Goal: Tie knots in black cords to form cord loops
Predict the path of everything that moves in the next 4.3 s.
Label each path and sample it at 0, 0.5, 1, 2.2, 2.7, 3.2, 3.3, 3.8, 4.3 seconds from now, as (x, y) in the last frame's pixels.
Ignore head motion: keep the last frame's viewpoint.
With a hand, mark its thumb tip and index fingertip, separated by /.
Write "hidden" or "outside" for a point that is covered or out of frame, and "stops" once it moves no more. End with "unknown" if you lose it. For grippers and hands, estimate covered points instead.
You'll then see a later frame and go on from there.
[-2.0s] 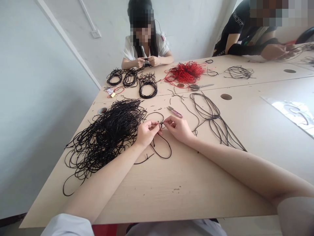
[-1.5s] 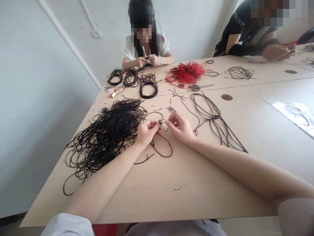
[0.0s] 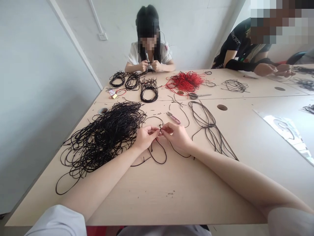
right hand: (164, 131)/(162, 131) (164, 134)/(163, 134) (163, 132)/(163, 132) (172, 121)/(184, 131) unknown

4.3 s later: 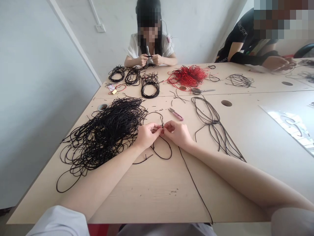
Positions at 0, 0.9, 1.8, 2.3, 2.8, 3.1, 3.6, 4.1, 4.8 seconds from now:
left hand: (163, 130)/(163, 128) (163, 129)/(162, 128) (161, 126)/(160, 128) (162, 127)/(160, 128) (159, 124)/(159, 123) (163, 126)/(163, 125) (167, 129)/(166, 132) (167, 128)/(166, 131) (168, 131)/(167, 125)
right hand: (165, 130)/(165, 130) (165, 131)/(166, 131) (176, 120)/(177, 116) unknown

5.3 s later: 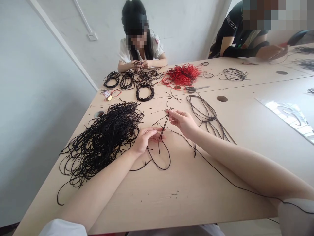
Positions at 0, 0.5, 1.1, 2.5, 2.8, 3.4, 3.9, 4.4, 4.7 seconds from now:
left hand: (157, 130)/(164, 130) (160, 130)/(160, 130) (156, 126)/(159, 129) (161, 130)/(160, 130) (155, 126)/(157, 124) (160, 130)/(160, 132) (161, 130)/(161, 133) (160, 131)/(160, 127) (160, 130)/(159, 126)
right hand: (171, 111)/(169, 116) (164, 121)/(164, 124) (161, 126)/(161, 128) (163, 131)/(163, 131) (163, 130)/(163, 131) (163, 131)/(163, 132) (164, 130)/(164, 131) (164, 129)/(163, 130) (164, 127)/(161, 127)

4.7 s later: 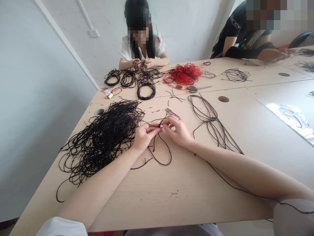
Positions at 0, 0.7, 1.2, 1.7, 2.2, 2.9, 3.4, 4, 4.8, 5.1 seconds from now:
right hand: (165, 126)/(162, 126) (164, 126)/(161, 127) (161, 127)/(164, 132) (163, 127)/(166, 132) (163, 128)/(165, 131) (163, 128)/(165, 133) (162, 129)/(162, 133) (162, 128)/(161, 127) (163, 131)/(164, 132) (162, 128)/(160, 127)

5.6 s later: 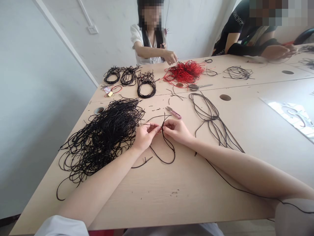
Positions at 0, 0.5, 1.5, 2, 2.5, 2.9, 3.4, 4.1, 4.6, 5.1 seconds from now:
left hand: (161, 128)/(160, 127) (158, 125)/(157, 125) (158, 126)/(159, 126) (159, 126)/(160, 127) (158, 126)/(157, 127) (160, 127)/(162, 127) (161, 130)/(162, 129) (159, 126)/(159, 128) (158, 126)/(159, 128) (142, 118)/(144, 115)

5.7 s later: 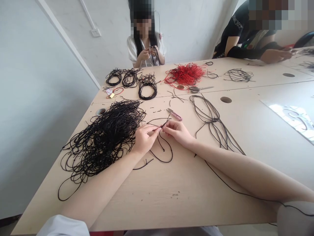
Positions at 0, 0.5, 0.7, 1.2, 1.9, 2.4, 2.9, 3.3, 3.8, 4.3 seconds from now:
left hand: (161, 129)/(163, 129) (155, 125)/(159, 131) (155, 125)/(157, 124) (159, 127)/(160, 126) (160, 129)/(160, 128) (161, 130)/(161, 129) (161, 129)/(160, 128) (162, 131)/(162, 130) (162, 130)/(161, 130) (161, 129)/(161, 126)

